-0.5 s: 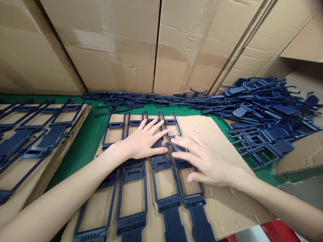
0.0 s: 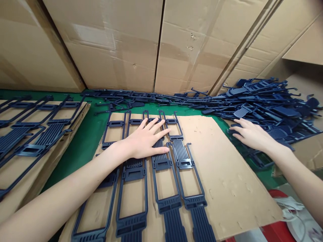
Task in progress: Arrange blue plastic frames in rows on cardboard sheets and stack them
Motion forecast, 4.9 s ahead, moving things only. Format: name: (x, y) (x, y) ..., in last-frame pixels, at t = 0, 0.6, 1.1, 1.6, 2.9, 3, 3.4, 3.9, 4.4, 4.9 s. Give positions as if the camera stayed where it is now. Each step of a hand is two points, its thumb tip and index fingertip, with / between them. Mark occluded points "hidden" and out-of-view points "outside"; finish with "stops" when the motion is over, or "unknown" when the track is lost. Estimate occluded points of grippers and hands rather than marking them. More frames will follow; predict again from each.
blue plastic frame with ribbed paddle: hidden (250, 134) (253, 129) hidden (195, 135) stops
right hand: (234, 132)/(231, 130) (238, 126)/(235, 125) (245, 121)/(241, 119) unknown

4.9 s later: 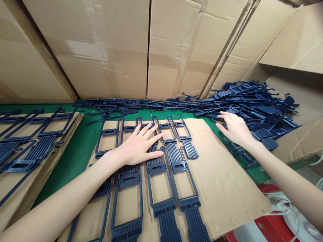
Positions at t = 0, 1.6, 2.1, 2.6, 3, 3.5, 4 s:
blue plastic frame with ribbed paddle: (242, 138) (255, 126) (227, 152) (227, 161) (210, 167) (211, 172) (220, 187)
right hand: (217, 124)/(217, 117) (248, 122)/(242, 121) (231, 125)/(228, 126) (215, 129)/(214, 123) (206, 142)/(203, 141) (203, 154)/(195, 150) (210, 167)/(200, 166)

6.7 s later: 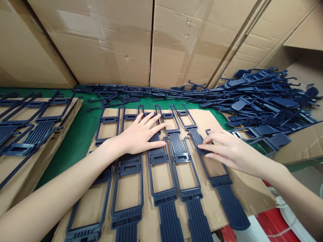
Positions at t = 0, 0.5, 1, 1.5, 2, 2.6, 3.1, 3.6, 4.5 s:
blue plastic frame with ribbed paddle: (218, 173) (215, 176) (214, 175) (216, 176) (214, 176) stops
right hand: (209, 154)/(200, 149) (206, 156)/(198, 151) (205, 157)/(196, 148) (202, 159)/(194, 143) (201, 158)/(191, 142) (201, 157)/(191, 146) (201, 159)/(190, 148) (200, 159)/(190, 149) (201, 160)/(190, 145)

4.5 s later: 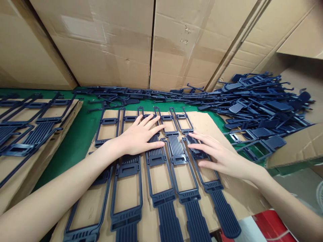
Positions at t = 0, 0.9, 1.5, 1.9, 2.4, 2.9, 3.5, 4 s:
blue plastic frame with ribbed paddle: (260, 148) (257, 147) (257, 142) (263, 110) (226, 138) (215, 136) (210, 138) (207, 134)
right hand: (200, 161)/(189, 147) (239, 144)/(231, 136) (239, 135)/(234, 132) (255, 112)/(254, 111) (212, 126)/(214, 114) (211, 136)/(212, 133) (218, 129)/(217, 127) (209, 135)/(203, 132)

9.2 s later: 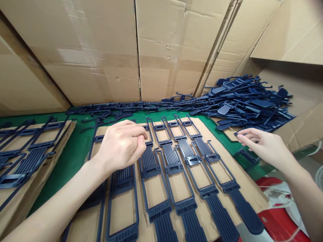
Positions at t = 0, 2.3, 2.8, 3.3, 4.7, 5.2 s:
blue plastic frame with ribbed paddle: (250, 152) (271, 138) (265, 127) (260, 116) (207, 126) (204, 129)
left hand: (143, 136)/(142, 150) (123, 143)/(123, 147) (126, 142)/(128, 145) (162, 167)/(174, 153) (204, 145)/(208, 139) (204, 144)/(206, 140)
right hand: (237, 137)/(237, 137) (275, 134)/(261, 123) unknown

